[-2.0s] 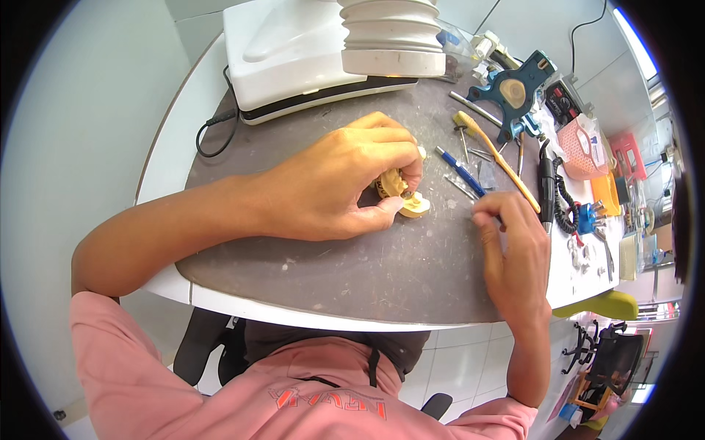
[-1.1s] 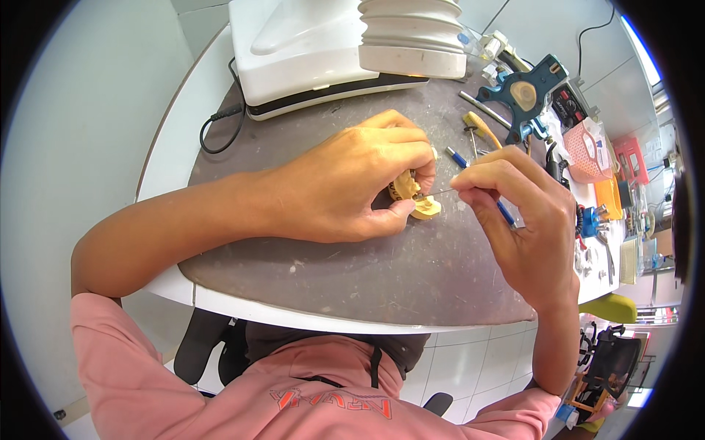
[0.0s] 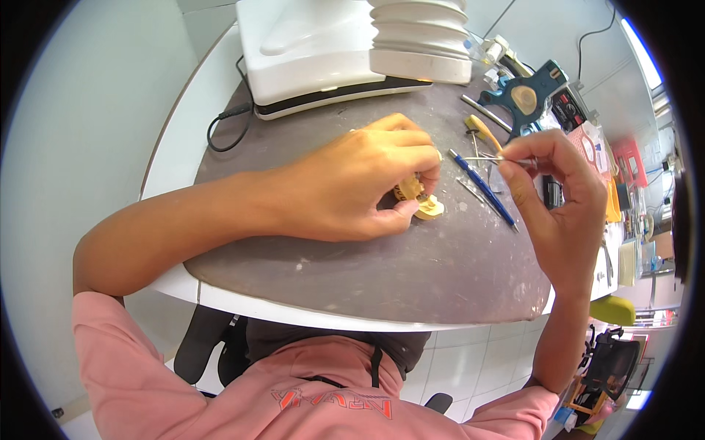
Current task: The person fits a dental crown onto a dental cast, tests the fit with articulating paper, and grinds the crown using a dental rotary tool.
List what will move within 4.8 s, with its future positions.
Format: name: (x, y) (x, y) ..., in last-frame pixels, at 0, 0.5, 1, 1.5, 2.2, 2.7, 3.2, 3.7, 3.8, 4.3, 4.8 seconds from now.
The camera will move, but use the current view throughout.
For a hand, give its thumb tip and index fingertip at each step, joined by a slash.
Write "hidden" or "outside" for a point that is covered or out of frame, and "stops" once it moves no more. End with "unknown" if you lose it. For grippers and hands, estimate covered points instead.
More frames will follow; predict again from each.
yellow horseshoe dental cast with black writing: (416, 196) (431, 261) (418, 261) (405, 150) (413, 156) (413, 158) (390, 149) (384, 130) (378, 130) (427, 127) (436, 123)
yellow upper dental cast with palate: hidden hidden hidden hidden hidden hidden hidden hidden hidden (600, 162) (566, 177)
small metal screwdriver: (498, 159) hidden hidden hidden hidden hidden hidden (478, 164) stops
small ivory dental crown: (438, 157) (438, 157) (426, 127) (440, 169) (432, 171) (432, 171) hidden hidden hidden hidden hidden
left hand: (399, 210)/(418, 191) (403, 308)/(422, 293) (405, 278)/(428, 216) (407, 187)/(408, 119) (410, 192)/(418, 126) (411, 192)/(418, 129) (389, 184)/(398, 116) (369, 166)/(391, 97) (366, 160)/(384, 98) (421, 148)/(432, 96) (390, 165)/(407, 126)
right hand: (507, 165)/(515, 159) (431, 162)/(430, 151) (432, 139)/(426, 128) (445, 175)/(443, 162) (436, 175)/(437, 165) (434, 173)/(430, 171) (454, 177)/(459, 158) (612, 166)/(612, 164) (588, 165)/(588, 169) (609, 163)/(603, 164) (567, 220)/(580, 186)

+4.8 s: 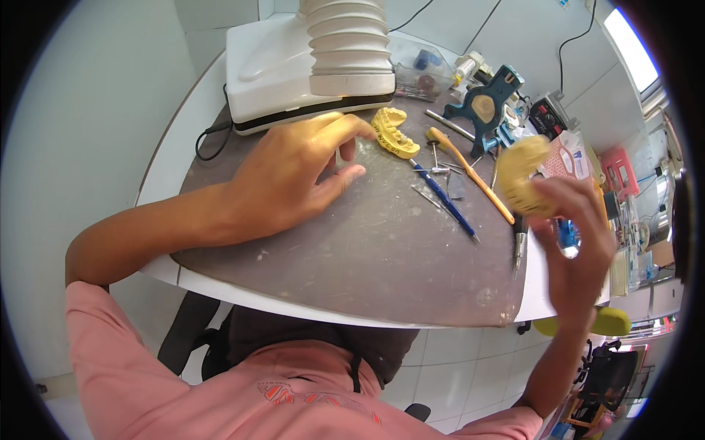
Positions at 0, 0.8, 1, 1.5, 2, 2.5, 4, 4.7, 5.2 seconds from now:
yellow upper dental cast with palate: (523, 176) (395, 215) (398, 224) (372, 199) (371, 202) (370, 203) (374, 204) (369, 197) (367, 194)
small metal screwdriver: (435, 170) (435, 170) (435, 170) (435, 170) (451, 167) (421, 205) (417, 204) (404, 204) (421, 212)
left hand: (351, 173)/(366, 138) (355, 229)/(383, 195) (370, 235)/(395, 214) (354, 220)/(366, 200) (363, 220)/(374, 208) (364, 220)/(373, 207) (368, 225)/(380, 203) (358, 224)/(374, 203) (356, 222)/(370, 199)
right hand: (529, 221)/(536, 183) (417, 226)/(415, 213) (437, 223)/(424, 208) (490, 187)/(481, 176) (457, 177)/(459, 165) (425, 211)/(418, 199) (397, 207)/(422, 192) (392, 207)/(418, 203) (395, 209)/(417, 195)

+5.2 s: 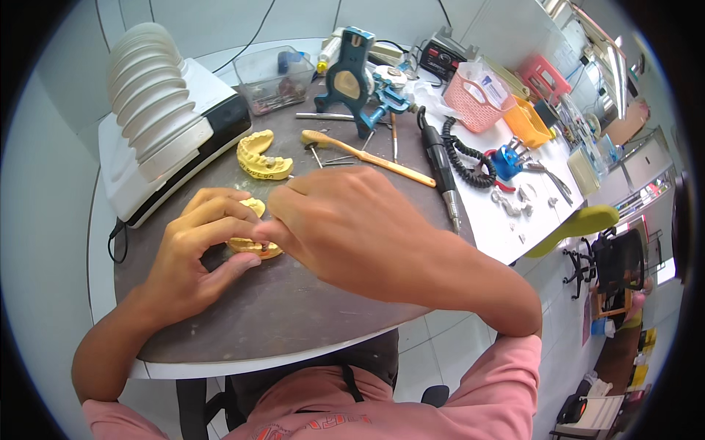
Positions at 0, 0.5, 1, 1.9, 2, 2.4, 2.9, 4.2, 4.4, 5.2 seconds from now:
yellow upper dental cast with palate: (253, 233) (246, 236) (240, 222) (228, 233) (228, 233) (244, 222) (249, 223) (247, 228) (244, 224) (239, 221)
small metal screwdriver: (306, 228) (328, 226) (347, 224) (353, 227) (353, 227) (353, 227) (353, 227) (353, 227) (339, 221) hidden
left hand: (256, 264)/(256, 238) (252, 260)/(255, 238) (234, 252)/(235, 238) (228, 259)/(228, 241) (228, 259)/(228, 240) (241, 248)/(244, 229) (251, 243)/(251, 224) (252, 252)/(244, 233) (247, 244)/(237, 226) (253, 248)/(238, 201)
right hand: (275, 241)/(292, 216) (278, 237)/(282, 224) (365, 234)/(377, 220) (463, 125)/(467, 125) (468, 127)/(471, 125) (476, 124)/(478, 121) (516, 96)/(514, 95) (351, 192)/(347, 179) (351, 223)/(348, 213) (275, 228)/(254, 215)

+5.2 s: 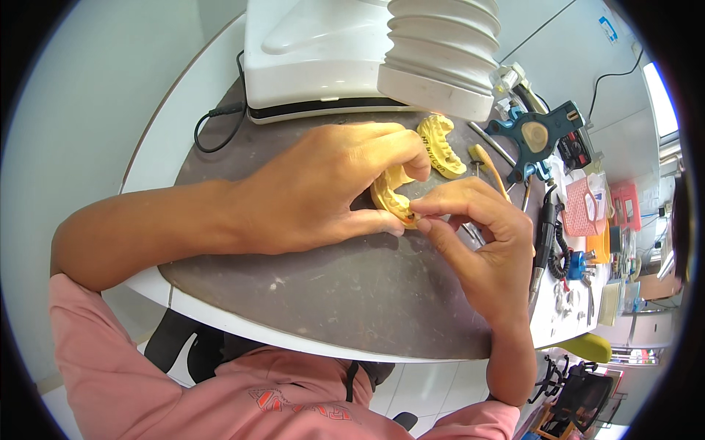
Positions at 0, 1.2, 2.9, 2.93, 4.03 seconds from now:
yellow upper dental cast with palate: (394, 195) (408, 205) (405, 214) (405, 214) (391, 223)
small white dental crown: (418, 216) (435, 219) (430, 227) (429, 227) (400, 239)
left hand: (388, 229)/(410, 176) (408, 247)/(426, 174) (406, 252)/(430, 180) (406, 253)/(430, 181) (371, 246)/(393, 217)
right hand: (427, 224)/(418, 201) (444, 221)/(440, 209) (434, 232)/(430, 222) (434, 232)/(431, 222) (503, 217)/(501, 188)

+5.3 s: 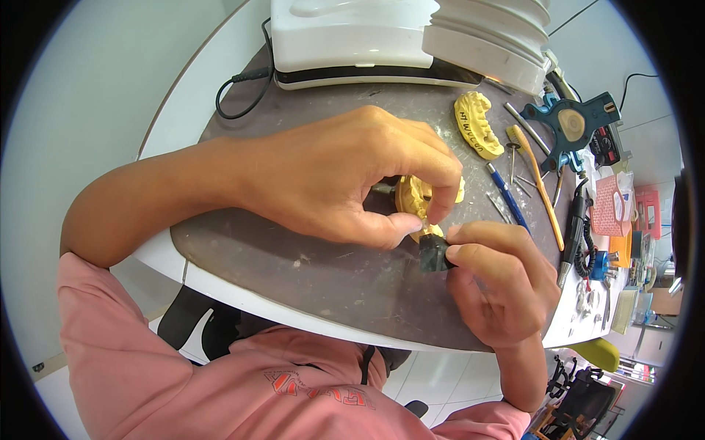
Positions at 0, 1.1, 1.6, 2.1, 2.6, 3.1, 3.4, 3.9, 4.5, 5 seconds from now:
yellow upper dental cast with palate: (422, 201) (422, 198) (421, 196) (422, 196) (421, 196) (420, 195) (420, 194) (420, 195) (420, 200) (432, 220)
small white dental crown: (425, 224) (426, 223) (425, 222) (427, 222) (425, 223) (424, 222) (423, 222) (423, 222) (422, 222) (438, 213)
dark square of articulating paper: (434, 253) (439, 252) (430, 251) (425, 249) (433, 246) (427, 247) (427, 247) (430, 245) (515, 186) (507, 256)
left hand: (399, 216)/(420, 213) (401, 217)/(416, 215) (401, 217)/(417, 212) (402, 218)/(421, 213) (404, 218)/(424, 213) (402, 217)/(420, 212) (402, 217)/(418, 213) (403, 217)/(421, 213) (392, 239)/(433, 205) (416, 247)/(441, 162)
right hand: (448, 258)/(455, 248) (450, 256)/(453, 242) (444, 260)/(448, 242) (442, 255)/(444, 237) (444, 246)/(451, 219) (443, 245)/(445, 221) (443, 246)/(443, 220) (446, 240)/(446, 222) (503, 187)/(505, 176) (500, 249)/(504, 239)

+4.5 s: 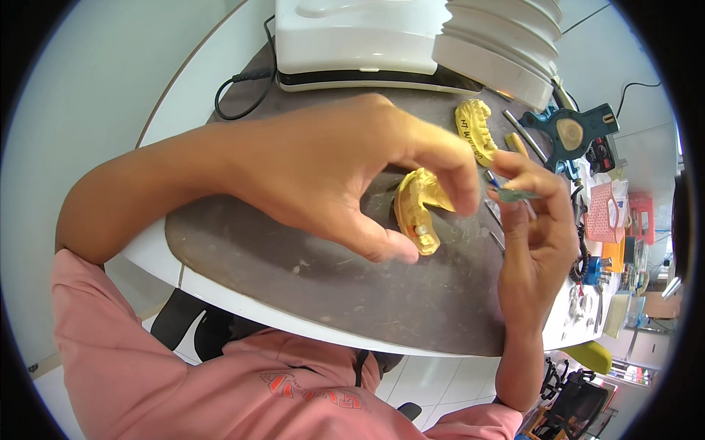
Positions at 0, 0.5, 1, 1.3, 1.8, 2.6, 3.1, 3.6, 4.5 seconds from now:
yellow upper dental cast with palate: (421, 208) (431, 228) (435, 241) (429, 246) (429, 247) (425, 248) (426, 248) (431, 247) (451, 240)
small white dental crown: (422, 230) (438, 221) (453, 213) (457, 219) (456, 215) (455, 215) (457, 215) (453, 214) hidden
dark square of articulating paper: (514, 195) (504, 263) (493, 228) (469, 243) (464, 238) (463, 239) (462, 240) (465, 230) (480, 216)
left hand: (391, 247)/(433, 212) (414, 253)/(442, 169) (437, 226)/(456, 194) (436, 221)/(447, 202) (436, 220)/(443, 204) (434, 220)/(443, 203) (432, 220)/(444, 202) (432, 219)/(445, 200) (450, 203)/(450, 188)
right hand: (502, 196)/(504, 184) (497, 257)/(502, 247) (511, 229)/(518, 217) (487, 236)/(489, 226) (481, 236)/(478, 220) (480, 238)/(480, 221) (477, 238)/(477, 219) (471, 235)/(478, 202) (486, 213)/(482, 194)

